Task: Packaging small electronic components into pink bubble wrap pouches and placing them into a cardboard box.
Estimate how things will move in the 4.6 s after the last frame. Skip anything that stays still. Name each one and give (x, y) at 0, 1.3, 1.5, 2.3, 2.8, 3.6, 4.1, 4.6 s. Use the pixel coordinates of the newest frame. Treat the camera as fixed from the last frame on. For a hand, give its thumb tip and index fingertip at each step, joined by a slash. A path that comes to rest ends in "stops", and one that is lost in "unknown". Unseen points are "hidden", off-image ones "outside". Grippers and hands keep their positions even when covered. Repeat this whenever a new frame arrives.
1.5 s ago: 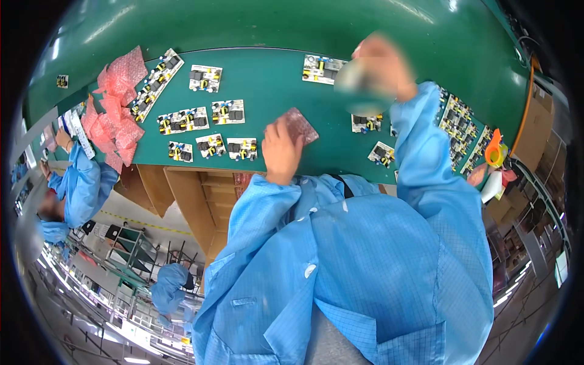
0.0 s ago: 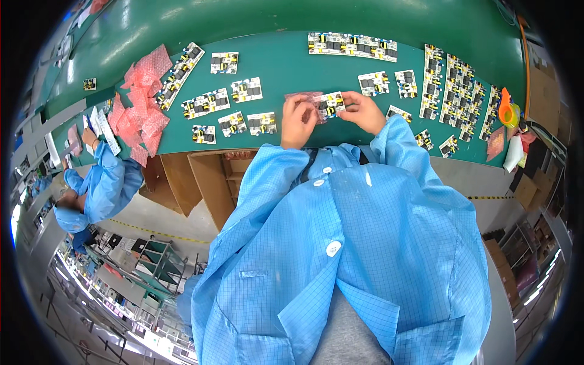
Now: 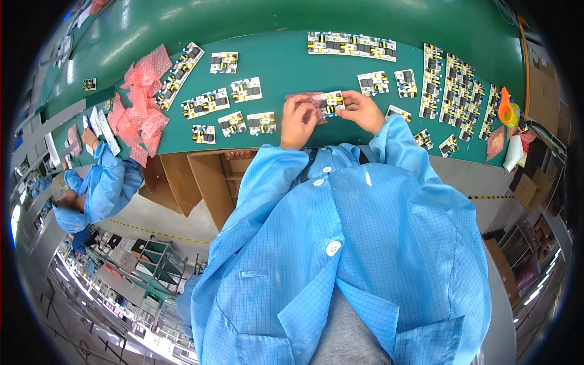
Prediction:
small circuit board: (328, 104) (328, 93) (322, 98) (321, 94) (321, 88) (303, 113) (300, 116) (288, 117)
pink bubble wrap pouch: (305, 105) (312, 92) (313, 96) (311, 94) (309, 87) (289, 118) (289, 116) (286, 115)
left hand: (313, 113)/(311, 110) (318, 106)/(317, 101) (320, 103)/(319, 99) (315, 101)/(314, 99) (316, 98)/(315, 95) (288, 120)/(291, 105) (288, 120)/(288, 105) (286, 121)/(279, 104)
right hand: (338, 113)/(337, 97) (338, 103)/(343, 96) (332, 106)/(335, 95) (330, 103)/(335, 93) (328, 98)/(335, 88) (327, 114)/(318, 102) (324, 117)/(313, 106) (312, 117)/(305, 107)

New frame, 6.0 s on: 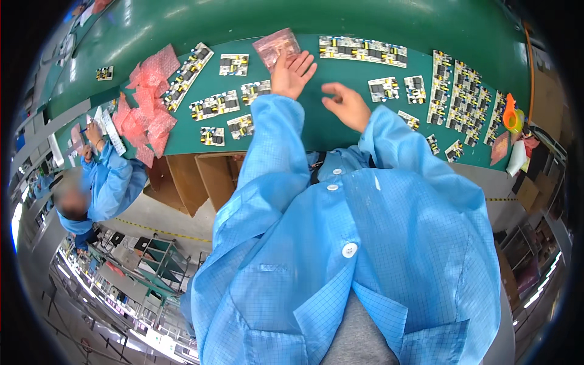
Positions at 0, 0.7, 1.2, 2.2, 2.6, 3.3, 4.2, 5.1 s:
small circuit board: (454, 151) (455, 148) (453, 144) (350, 110) (341, 109) (338, 104) (342, 105) (360, 108)
pink bubble wrap pouch: (160, 64) (160, 64) (160, 64) (160, 64) (160, 64) (155, 66) (196, 38) (323, 107)
left hand: (283, 50)/(298, 53) (279, 58)/(286, 57) (265, 63)/(268, 61) (275, 62)/(281, 55) (286, 60)/(293, 59) (167, 72)/(163, 76) (215, 59)/(209, 60) (323, 112)/(321, 109)
right hand: (324, 101)/(325, 87) (448, 140)/(452, 147) (447, 139)/(447, 141) (341, 124)/(345, 97) (344, 121)/(346, 94) (344, 119)/(349, 98) (351, 113)/(350, 103) (363, 119)/(364, 109)

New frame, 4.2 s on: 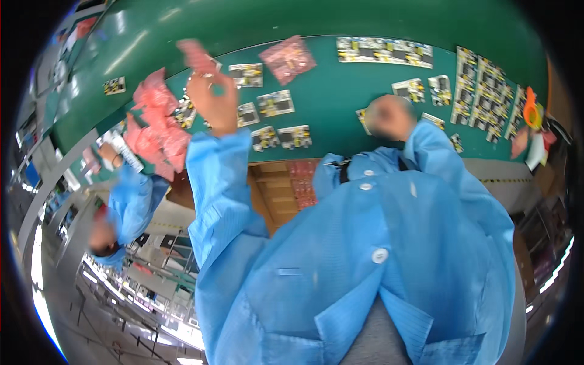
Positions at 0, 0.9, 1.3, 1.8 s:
pink bubble wrap pouch: (198, 57) (346, 114) (339, 115) (351, 123)
left hand: (225, 77)/(218, 80) (346, 118)/(344, 115) (346, 121)/(345, 119) (355, 131)/(355, 127)
right hand: (376, 119)/(374, 108) (388, 124)/(388, 113) (378, 121)/(379, 110) (378, 125)/(378, 117)

